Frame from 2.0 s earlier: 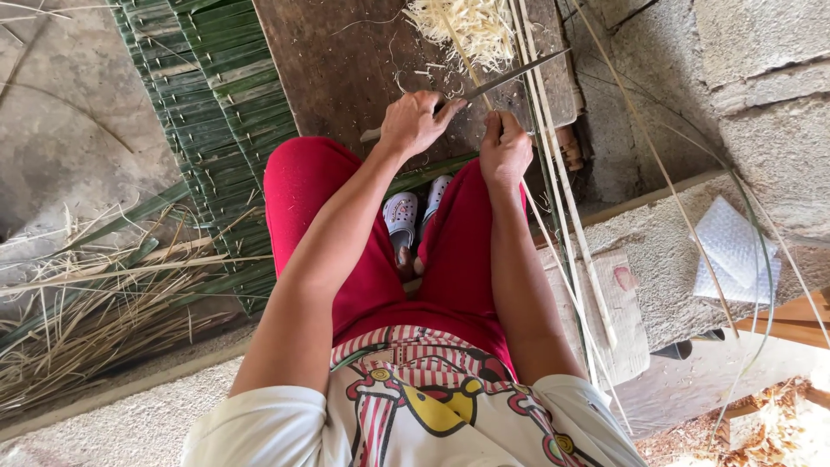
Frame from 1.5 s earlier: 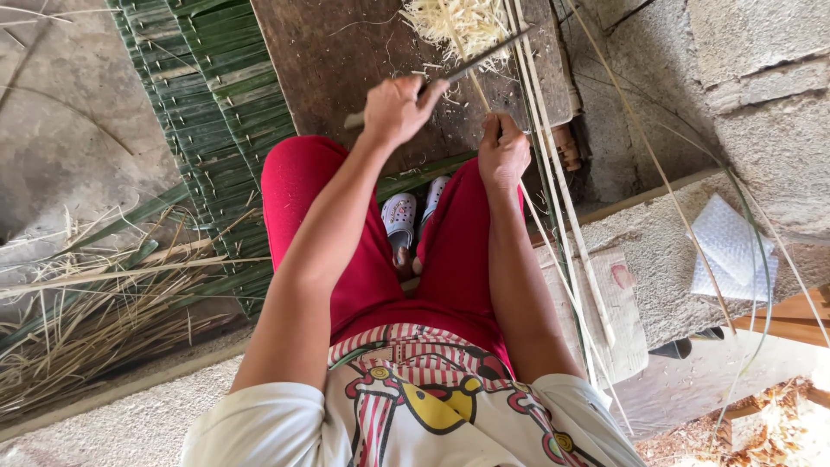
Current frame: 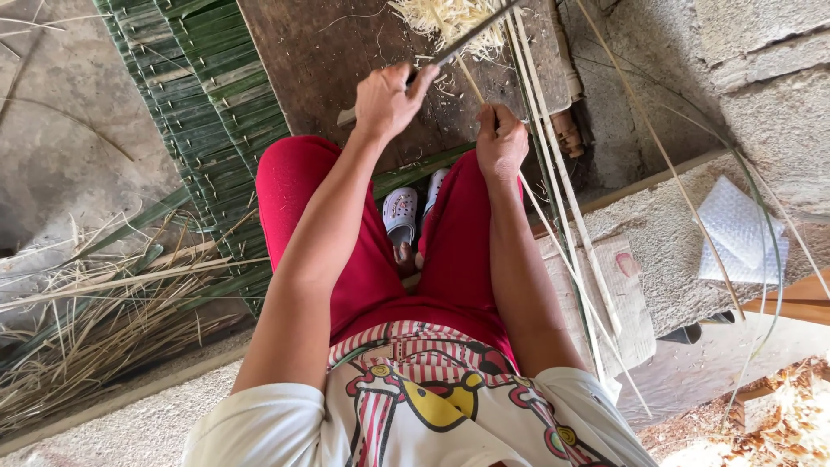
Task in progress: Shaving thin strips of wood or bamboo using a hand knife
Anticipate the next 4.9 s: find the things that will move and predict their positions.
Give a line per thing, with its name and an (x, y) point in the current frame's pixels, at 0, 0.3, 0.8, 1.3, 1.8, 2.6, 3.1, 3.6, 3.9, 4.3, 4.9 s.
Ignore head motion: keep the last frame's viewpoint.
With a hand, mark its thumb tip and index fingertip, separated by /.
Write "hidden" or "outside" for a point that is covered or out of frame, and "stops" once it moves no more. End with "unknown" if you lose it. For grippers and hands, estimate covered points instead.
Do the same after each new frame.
long knife with wooden handle: (436, 62) (462, 85) (453, 81) (461, 92) (444, 73) (457, 88) (453, 89) (450, 83) (410, 39) (452, 95) (448, 88)
left hand: (433, 69)/(405, 96) (456, 93)/(424, 114) (445, 83)/(421, 105) (454, 100)/(420, 117) (440, 80)/(417, 103) (444, 89)/(425, 111) (443, 89)/(421, 109) (443, 86)/(418, 105) (409, 54)/(384, 81) (444, 97)/(414, 113) (441, 90)/(414, 107)

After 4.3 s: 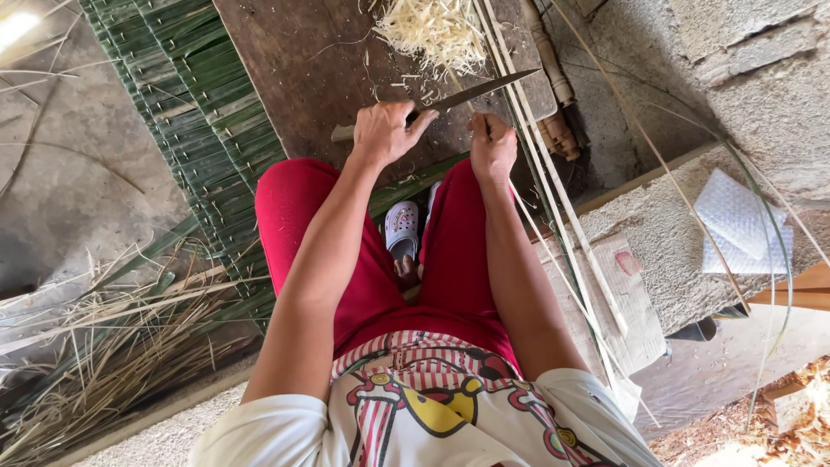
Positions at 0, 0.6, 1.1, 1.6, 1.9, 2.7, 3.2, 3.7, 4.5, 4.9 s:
long knife with wooden handle: (437, 106) (433, 101) (432, 96) (389, 61) (434, 105) (434, 103) (434, 102) (437, 106) (425, 97) (433, 105)
left hand: (430, 109)/(403, 127) (426, 103)/(402, 121) (424, 98)/(403, 120) (392, 71)/(378, 100) (425, 106)/(402, 128) (424, 105)/(401, 128) (427, 107)/(395, 128) (426, 110)/(401, 129) (423, 99)/(399, 123) (429, 108)/(398, 128)

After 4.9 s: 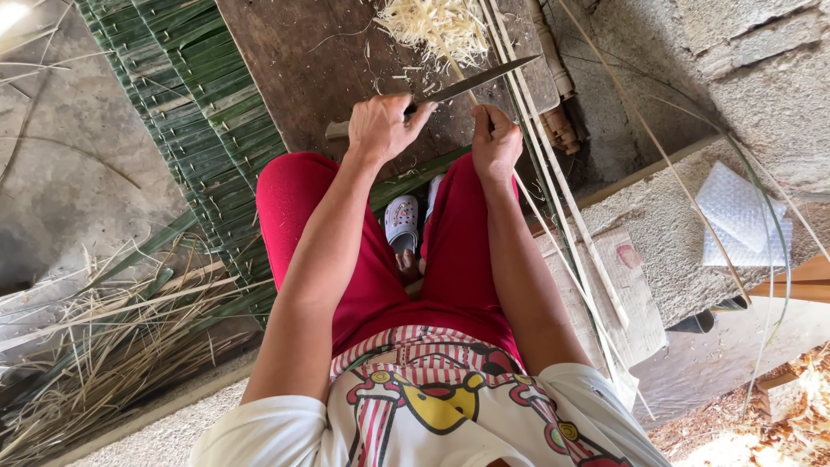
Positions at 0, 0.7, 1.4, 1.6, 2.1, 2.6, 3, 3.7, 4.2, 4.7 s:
long knife with wooden handle: (433, 99) (431, 97) (422, 72) (415, 64) (425, 76) (424, 96) (427, 93) (432, 91) (437, 89) (436, 81)
left hand: (429, 101)/(397, 122) (424, 98)/(399, 118) (436, 93)/(435, 99) (430, 84)/(431, 91) (420, 81)/(405, 114) (418, 105)/(399, 125) (425, 103)/(405, 123) (427, 104)/(409, 123) (428, 101)/(412, 125) (430, 89)/(416, 112)
right hand: (481, 111)/(473, 111) (480, 111)/(468, 117) (458, 124)/(455, 115) (469, 126)/(463, 123) (479, 119)/(475, 120) (474, 113)/(474, 120) (472, 110)/(474, 118) (470, 103)/(469, 112) (473, 105)/(468, 114) (470, 108)/(462, 116)

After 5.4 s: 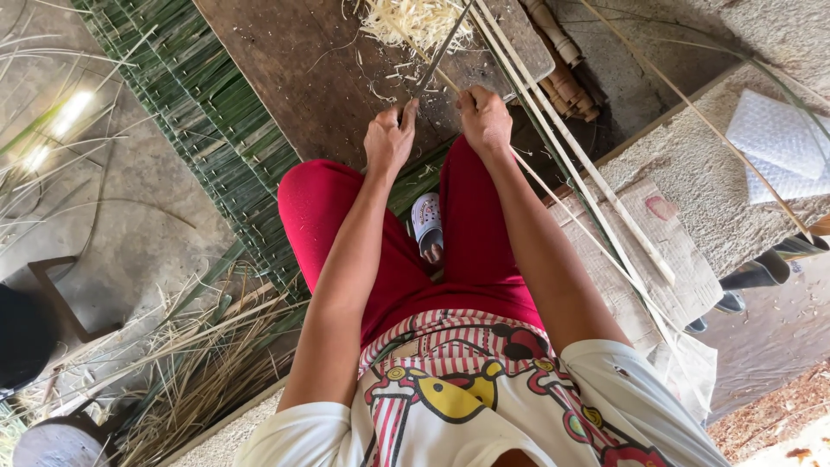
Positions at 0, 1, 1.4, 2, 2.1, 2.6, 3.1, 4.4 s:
long knife with wooden handle: (420, 88) (400, 80) (417, 83) (399, 78) (411, 87) (419, 87) (426, 93) (432, 92)
left hand: (413, 100)/(403, 119) (402, 84)/(403, 113) (407, 95)/(403, 123) (396, 93)/(392, 119) (404, 94)/(398, 123) (412, 99)/(401, 121) (422, 105)/(410, 120) (423, 103)/(405, 131)

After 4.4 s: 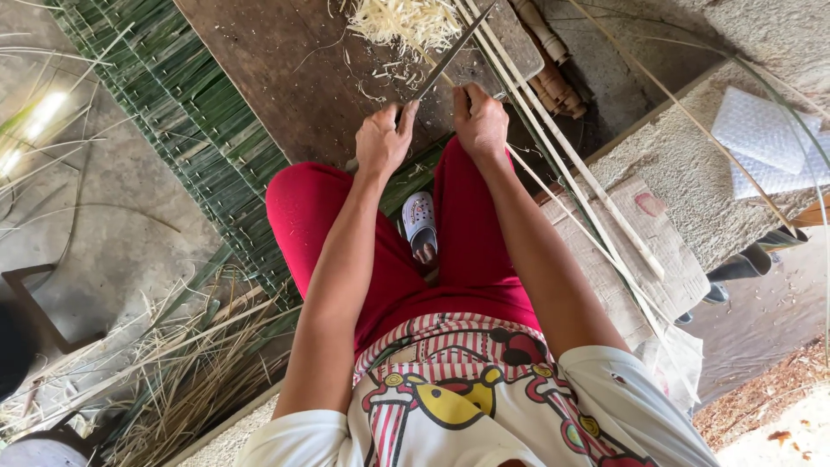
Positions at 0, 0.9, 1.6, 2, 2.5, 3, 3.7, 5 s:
long knife with wooden handle: (423, 91) (413, 87) (425, 87) (413, 87) (421, 90) (368, 64) (419, 93) (403, 90)
left hand: (414, 102)/(396, 131) (412, 95)/(395, 128) (415, 100)/(398, 133) (406, 93)/(393, 120) (414, 102)/(394, 130) (370, 77)/(367, 110) (413, 101)/(392, 127) (400, 100)/(384, 118)

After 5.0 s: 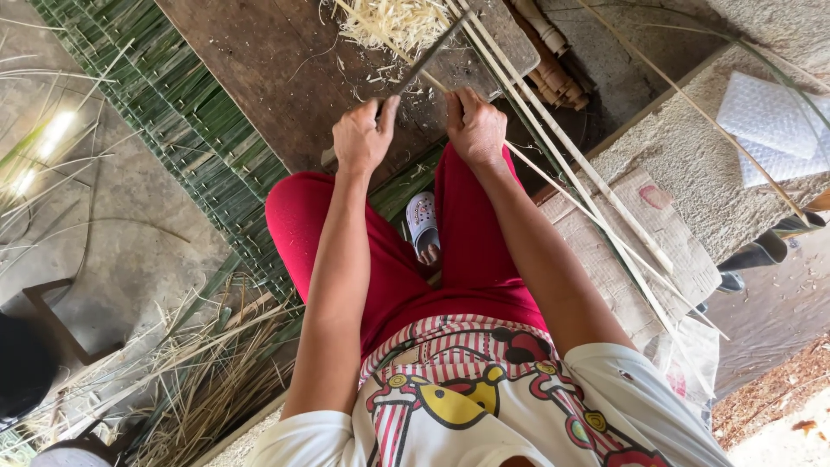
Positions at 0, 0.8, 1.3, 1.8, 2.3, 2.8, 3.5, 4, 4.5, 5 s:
long knife with wooden handle: (398, 90) (399, 73) (379, 62) (416, 89) (405, 95) (406, 94) (401, 85) (404, 94) stops
thin pale bamboo strip: (517, 153) (507, 153) (482, 132) (514, 154) stops
left hand: (395, 100)/(381, 118) (419, 96)/(413, 110) (405, 82)/(401, 98) (410, 99)/(401, 119) (402, 108)/(388, 126) (401, 108)/(393, 132) (399, 99)/(389, 121) (400, 106)/(394, 125) (404, 112)/(399, 130) (394, 108)/(393, 126)
right hand: (448, 96)/(454, 102) (432, 111)/(442, 114) (442, 125)/(444, 115) (458, 105)/(460, 102) (459, 97)/(461, 98) (458, 98)/(460, 99) (455, 106)/(459, 111) stops

